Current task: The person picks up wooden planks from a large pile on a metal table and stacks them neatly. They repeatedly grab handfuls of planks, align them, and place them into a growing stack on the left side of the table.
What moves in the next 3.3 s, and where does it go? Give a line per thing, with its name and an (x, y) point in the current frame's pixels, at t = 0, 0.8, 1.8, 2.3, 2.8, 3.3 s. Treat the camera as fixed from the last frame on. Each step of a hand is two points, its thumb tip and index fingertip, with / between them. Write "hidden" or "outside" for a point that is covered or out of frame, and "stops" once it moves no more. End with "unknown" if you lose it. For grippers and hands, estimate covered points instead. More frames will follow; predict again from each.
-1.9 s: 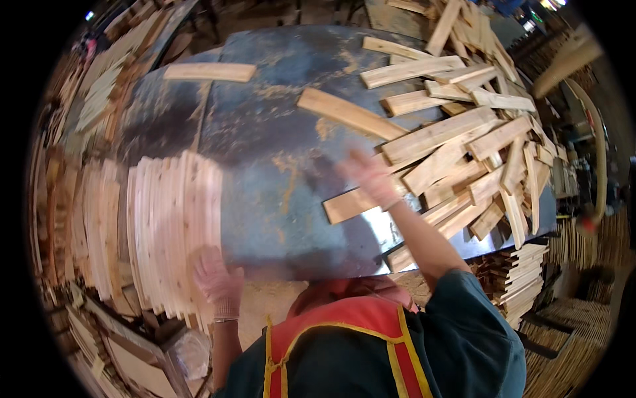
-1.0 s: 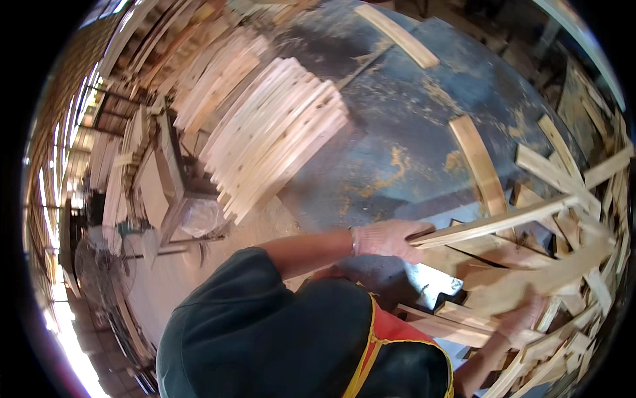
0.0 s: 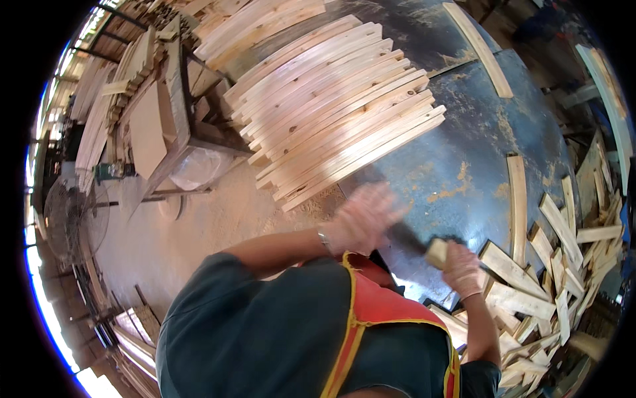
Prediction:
tan wooden plank: (518, 207) (403, 201) (374, 160) (369, 157) (369, 157) hidden
light brown wooden plank: (465, 267) (503, 264) (376, 173) (368, 167) (368, 167) hidden
knotty pale wooden plank: hidden hidden (485, 250) (485, 250) (471, 254) (366, 176)
left hand: (382, 242)/(400, 207) (345, 242)/(348, 214) (286, 212)/(297, 196) (335, 172)/(348, 135) (265, 136)/(256, 126) (250, 146)/(272, 165)
right hand: (439, 270)/(443, 242) (557, 230)/(574, 220) (383, 172)/(386, 174) (422, 172)/(432, 162) (491, 236)/(511, 242) (388, 165)/(413, 155)

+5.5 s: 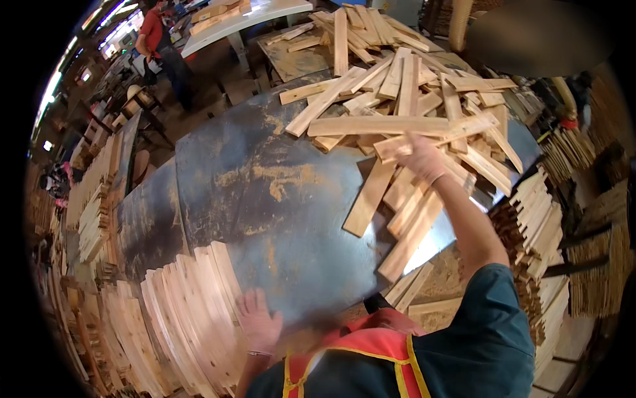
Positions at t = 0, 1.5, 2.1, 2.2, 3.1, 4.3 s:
pinkish wooden plank: (378, 125) (352, 215) (314, 242) (298, 250) (246, 311) hidden
pale wooden plank: (437, 136) (393, 185) (371, 202) (347, 221) (257, 307) hidden
yellowish wooden plank: (370, 196) (370, 196) (370, 196) (370, 196) (375, 188) (266, 289)
left hand: (276, 314)/(255, 289) (300, 314)/(277, 300) (329, 278)/(325, 273) (318, 301)/(312, 299) (338, 300)/(311, 276) (312, 331)/(285, 324)
right hand: (387, 168)/(400, 142) (397, 233)/(390, 212) (365, 208)/(368, 185) (340, 223)/(344, 204) (359, 235)/(346, 226) (294, 322)/(297, 305)

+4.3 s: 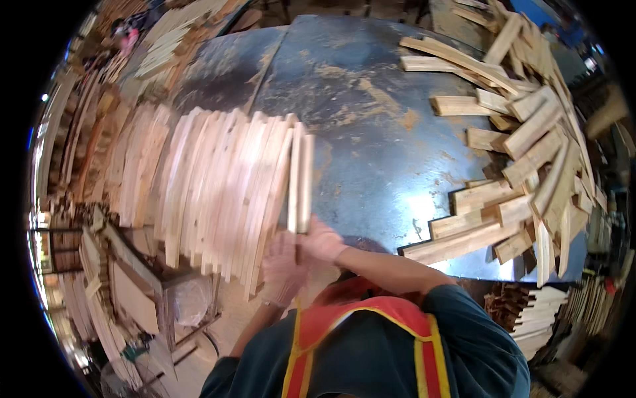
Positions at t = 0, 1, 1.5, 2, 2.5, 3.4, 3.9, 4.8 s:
yellowish wooden plank: (301, 189) (334, 193) hidden hidden hidden hidden hidden hidden
pair of pale wooden planks: (556, 184) (567, 180) (433, 179) (293, 203) (324, 190) hidden hidden hidden
bunch of pinkish wooden planks: hidden (544, 205) (544, 205) (540, 205) (504, 215) (332, 211) (327, 198) (325, 214)
pale wooden plank: hidden hidden hidden hidden hidden (562, 198) (565, 192) (458, 193)
tan wooden plank: hidden (535, 158) (535, 158) (535, 158) (535, 158) (535, 158) (535, 158) (480, 209)
left hand: (306, 255)/(288, 232) (431, 235)/(435, 200) (408, 214)/(394, 198) (309, 224)/(291, 192) (432, 255)/(435, 213) (319, 272)/(304, 242) (336, 234)/(328, 202) (400, 259)/(398, 235)
right hand: (298, 236)/(312, 223) (548, 196)/(563, 191) (404, 240)/(424, 212) (509, 208)/(506, 206) (524, 229)/(542, 217) (321, 230)/(338, 212) (533, 183)/(551, 174) (447, 232)/(440, 228)

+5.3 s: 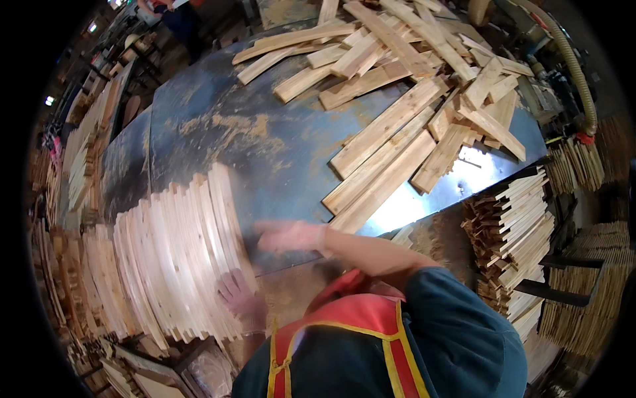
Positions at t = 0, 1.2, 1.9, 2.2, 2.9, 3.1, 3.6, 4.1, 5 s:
pale wooden plank: (214, 244) (228, 239) hidden hidden hidden hidden hidden hidden hidden
long tan wooden plank: (386, 184) (356, 172) (247, 235) (244, 236) hidden hidden hidden hidden hidden
wide yellowish wooden plank: (445, 152) (462, 129) (257, 228) (266, 220) (272, 238) (255, 250) (267, 204) (261, 228) hidden
yellowish wooden plank: hidden hidden (443, 156) (445, 152) (421, 153) (316, 212) (246, 249) (246, 249) hidden
large bundle of aligned planks: hidden hidden hidden hidden hidden hidden (231, 251) (231, 251) (258, 231)
left hand: (261, 287)/(236, 267) (333, 249)/(310, 214) (274, 281)/(248, 270) (294, 274)/(277, 254) (282, 290)/(277, 261) (272, 303)/(264, 273) (298, 281)/(269, 256) (278, 276)/(257, 263) (273, 325)/(276, 321)
right hand: (270, 244)/(267, 234) (465, 153)/(455, 135) (288, 268)/(286, 250) (458, 127)/(465, 108) (418, 110)/(410, 113) (310, 150)/(315, 160) (280, 236)/(268, 228) (372, 179)/(352, 150) (275, 192)/(278, 189)

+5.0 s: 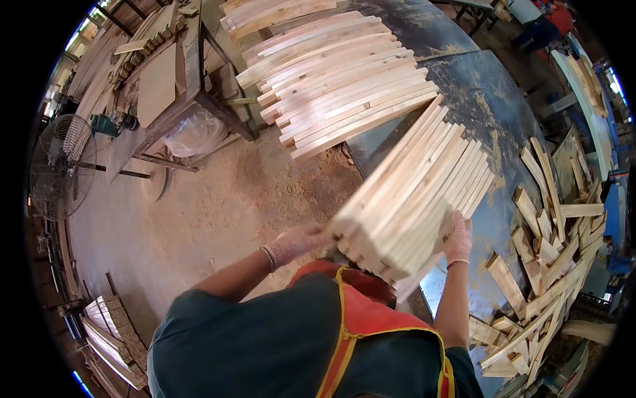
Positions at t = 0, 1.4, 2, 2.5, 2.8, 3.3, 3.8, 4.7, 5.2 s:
large bundle of aligned planks: (415, 194) (436, 175) (405, 170) (412, 159) (427, 154) (477, 81) (452, 38) (449, 33) (449, 33)
long tan wooden plank: hidden hidden hidden hidden hidden hidden hidden (550, 211) (540, 222)
left hand: (325, 227)/(325, 226) (393, 142)/(409, 107) (261, 110)/(255, 111) (312, 154)/(310, 160) (359, 146)/(342, 145) (435, 43)/(430, 36) (393, 6)/(396, 2) (446, 161)/(463, 144) (504, 151)/(519, 141)
right hand: (460, 212)/(456, 210) (476, 243)/(478, 232) (403, 229)/(416, 221) (445, 233)/(452, 227) (450, 232)/(457, 228) (512, 115)/(508, 119) (471, 64)/(474, 70) (565, 264)/(570, 277) (548, 239)/(559, 238)

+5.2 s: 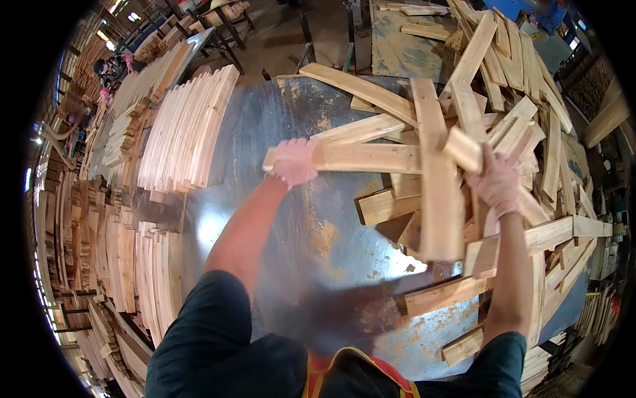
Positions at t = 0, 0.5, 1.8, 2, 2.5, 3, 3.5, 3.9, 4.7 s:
long pale wooden plank: (348, 157) (228, 325) (228, 295) (194, 305) (180, 298) (193, 308) (172, 307) hidden hidden
long tan wooden plank: (437, 169) (310, 278) (364, 286) (281, 290) (260, 282) (230, 291) (187, 278) hidden hidden
knotty tan wooden plank: (492, 171) (342, 232) (313, 265) (313, 265) (261, 252) (224, 297) (192, 292) hidden hidden
bunch of long wooden planks: hidden hidden hidden hidden hidden (440, 177) (440, 177) (442, 184) (345, 270)
left hand: (311, 176)/(313, 139) (236, 331)/(223, 304) (234, 319)/(218, 286) (225, 348)/(234, 326) (211, 348)/(230, 336) (214, 346)/(213, 327) (203, 304)/(186, 283) (333, 177)/(318, 141) (299, 311)/(308, 293)
right hand: (466, 177)/(482, 148) (367, 282)/(360, 253) (348, 304)/(368, 270) (260, 312)/(277, 280) (277, 288)/(284, 262) (212, 331)/(235, 308) (303, 299)/(313, 272) (512, 194)/(519, 205) (359, 302)/(372, 286)

